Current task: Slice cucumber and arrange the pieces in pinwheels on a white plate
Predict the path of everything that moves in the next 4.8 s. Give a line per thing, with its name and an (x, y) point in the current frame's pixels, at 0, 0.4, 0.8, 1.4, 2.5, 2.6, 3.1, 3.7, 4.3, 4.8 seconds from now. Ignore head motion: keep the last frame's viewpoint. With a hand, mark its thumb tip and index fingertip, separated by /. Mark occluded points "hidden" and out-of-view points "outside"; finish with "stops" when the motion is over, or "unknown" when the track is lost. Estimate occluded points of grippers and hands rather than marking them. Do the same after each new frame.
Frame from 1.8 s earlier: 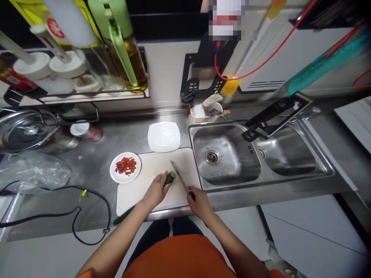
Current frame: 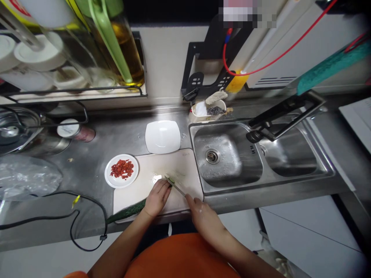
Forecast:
kitchen knife with black handle: (180, 190) (180, 190) (180, 189) (178, 186) (177, 180) (178, 185) (181, 190) (179, 187) (175, 182) (179, 185)
right hand: (199, 207)/(187, 198) (200, 205)/(188, 198) (199, 204)/(188, 199) (195, 201)/(186, 198) (191, 196)/(183, 192) (194, 200)/(185, 195) (199, 205)/(189, 201) (195, 200)/(187, 196) (187, 194)/(181, 192) (195, 201)/(187, 195)

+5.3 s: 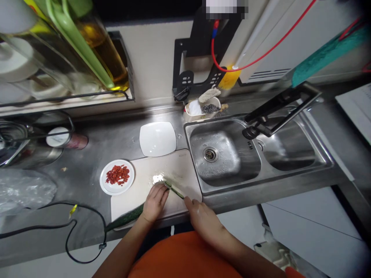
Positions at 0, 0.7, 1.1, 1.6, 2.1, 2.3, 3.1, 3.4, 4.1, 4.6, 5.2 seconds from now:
kitchen knife with black handle: (179, 194) (177, 191) (175, 188) (171, 184) (175, 182) (175, 190) (178, 193) (176, 191) (171, 185) (174, 183) (178, 195)
right hand: (198, 208)/(188, 205) (194, 204)/(186, 201) (190, 201)/(184, 199) (185, 196)/(179, 194) (192, 199)/(182, 190) (193, 204)/(185, 199) (196, 205)/(187, 204) (194, 204)/(185, 202) (185, 197)/(179, 194) (190, 198)/(181, 191) (195, 207)/(188, 206)

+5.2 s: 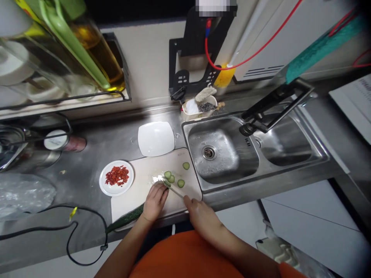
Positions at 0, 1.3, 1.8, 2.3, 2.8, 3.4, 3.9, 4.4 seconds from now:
kitchen knife with black handle: (178, 193) (172, 185) (173, 185) (177, 192) (176, 190) (172, 186) (174, 183) (177, 193)
right hand: (195, 204)/(188, 204) (188, 196)/(181, 194) (189, 197)/(182, 195) (194, 205)/(187, 203) (193, 202)/(185, 201) (186, 197)/(181, 196) (189, 198)/(181, 193) (194, 205)/(187, 204)

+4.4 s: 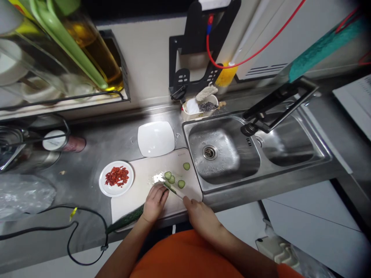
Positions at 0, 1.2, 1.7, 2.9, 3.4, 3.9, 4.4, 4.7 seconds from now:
kitchen knife with black handle: (177, 194) (173, 187) (171, 185) (182, 193) (192, 194) (179, 192) (177, 195) (178, 195)
right hand: (194, 206)/(187, 205) (188, 199)/(181, 198) (186, 197)/(179, 193) (201, 210)/(192, 205) (215, 211)/(204, 207) (200, 209)/(191, 206) (193, 208)/(187, 207) (193, 207)/(187, 207)

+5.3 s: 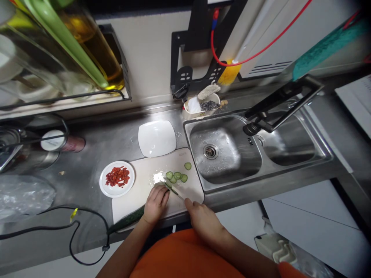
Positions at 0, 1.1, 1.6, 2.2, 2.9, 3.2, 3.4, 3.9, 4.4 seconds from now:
kitchen knife with black handle: (179, 195) (175, 190) (173, 186) (177, 195) (176, 192) (173, 189) (171, 187) (174, 188) (178, 196)
right hand: (196, 208)/(189, 208) (190, 202)/(184, 201) (187, 198)/(181, 195) (194, 207)/(187, 206) (192, 205)/(185, 203) (188, 201)/(182, 200) (185, 198)/(180, 197) (190, 202)/(183, 198) (195, 209)/(188, 209)

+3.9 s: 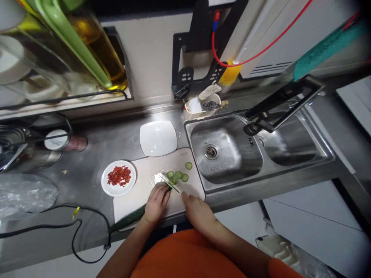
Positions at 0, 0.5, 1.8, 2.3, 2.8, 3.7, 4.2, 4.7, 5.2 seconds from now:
kitchen knife with black handle: (175, 188) (179, 196) (178, 194) (174, 190) (173, 186) (175, 192) (183, 189) (195, 193) (202, 204)
long dark green cucumber: (139, 212) (139, 213) (139, 212) (139, 212) (138, 213) (101, 222) (104, 219) stops
left hand: (168, 192)/(170, 187) (168, 193)/(169, 188) (169, 192)/(170, 189) (168, 192)/(170, 188) (168, 195)/(169, 187) (103, 203)/(90, 203) (156, 198)/(151, 188) (177, 178)/(176, 173) (170, 181)/(172, 173)
right hand: (191, 201)/(184, 198) (196, 208)/(189, 208) (194, 206)/(187, 205) (188, 201)/(183, 200) (187, 198)/(180, 194) (189, 202)/(183, 198) (193, 194)/(187, 189) (200, 197)/(195, 196) (211, 213)/(204, 205)

